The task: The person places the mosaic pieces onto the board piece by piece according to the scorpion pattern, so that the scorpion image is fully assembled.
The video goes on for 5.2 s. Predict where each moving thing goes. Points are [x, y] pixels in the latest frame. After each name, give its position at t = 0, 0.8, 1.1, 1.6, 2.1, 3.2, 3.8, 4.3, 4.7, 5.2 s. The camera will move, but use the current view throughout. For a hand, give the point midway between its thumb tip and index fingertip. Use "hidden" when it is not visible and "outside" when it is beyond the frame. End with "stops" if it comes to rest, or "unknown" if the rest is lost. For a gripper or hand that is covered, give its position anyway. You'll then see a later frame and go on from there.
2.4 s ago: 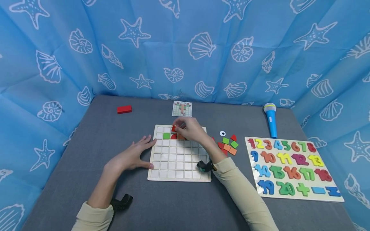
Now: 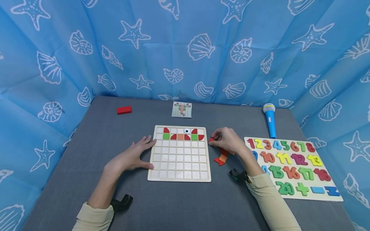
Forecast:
red quarter-circle tile: [212, 140] [199, 137] [179, 136] [161, 135] stops
green square tile: [225, 141] [225, 141] [225, 141] [225, 141] [225, 141] [225, 141] [225, 141] [225, 141] [225, 140] [200, 140]
right hand: [214, 141] [201, 134] [183, 134] [164, 133] [161, 135] [171, 135] [210, 138] [228, 141] [227, 140] [204, 139]

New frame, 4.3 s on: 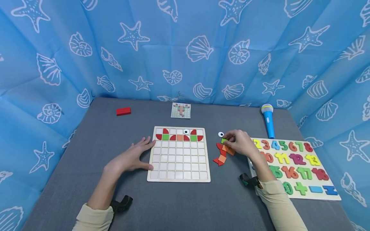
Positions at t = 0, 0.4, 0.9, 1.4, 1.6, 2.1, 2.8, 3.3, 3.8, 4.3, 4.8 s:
green square tile: [224, 141] [224, 141] [199, 140] [175, 144] [173, 143] stops
green square tile: [233, 145] [233, 145] [233, 145] [233, 145] [233, 145] [233, 145] [232, 145] [232, 144] [231, 143] [203, 142] [187, 143]
right hand: [227, 141] [226, 140] [203, 140] [180, 145] [177, 145] [180, 145] [224, 143] [235, 145] [233, 142] [207, 143] [192, 145]

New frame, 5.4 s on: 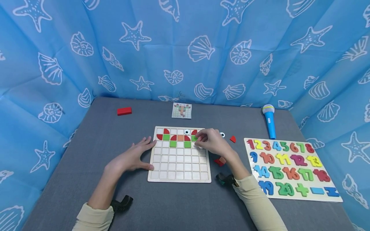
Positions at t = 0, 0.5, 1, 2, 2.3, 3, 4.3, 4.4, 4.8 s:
round white eye tile: [223, 135] [221, 134] [221, 135] [183, 134] [175, 131] stops
right hand: [199, 141] [223, 134] [224, 135] [185, 135] [177, 132] [177, 131] [214, 148] [220, 150] [230, 154]

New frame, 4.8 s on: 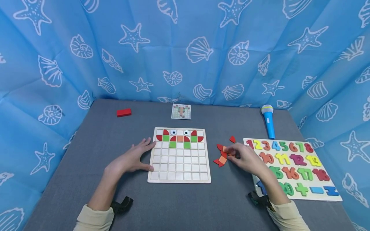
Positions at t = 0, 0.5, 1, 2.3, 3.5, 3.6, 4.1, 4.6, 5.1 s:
red quarter-circle tile: [223, 154] [224, 154] [226, 154] [188, 151] stops
red quarter-circle tile: [232, 139] [232, 139] [232, 139] [232, 139] [232, 139] [232, 139] [233, 138] [231, 137] [210, 140]
right hand: [229, 155] [227, 154] [228, 156] [191, 152] [199, 151] [206, 148] [235, 139] [233, 138] [211, 141]

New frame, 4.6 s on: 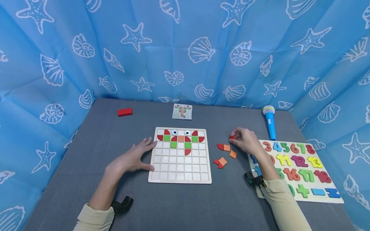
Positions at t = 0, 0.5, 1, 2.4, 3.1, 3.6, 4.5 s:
red quarter-circle tile: [232, 137] [212, 140] [184, 148] [173, 151] stops
right hand: [234, 139] [212, 142] [185, 151] [174, 153] [192, 152] [219, 146] [229, 143]

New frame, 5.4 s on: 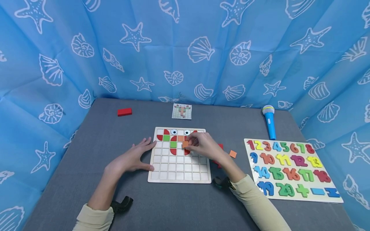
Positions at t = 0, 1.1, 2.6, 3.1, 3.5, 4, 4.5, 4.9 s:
orange square tile: hidden hidden [203, 153] [184, 152] [180, 151] stops
right hand: [190, 146] [211, 151] [207, 153] [188, 154] [185, 153] [201, 153] [229, 152] [234, 155]

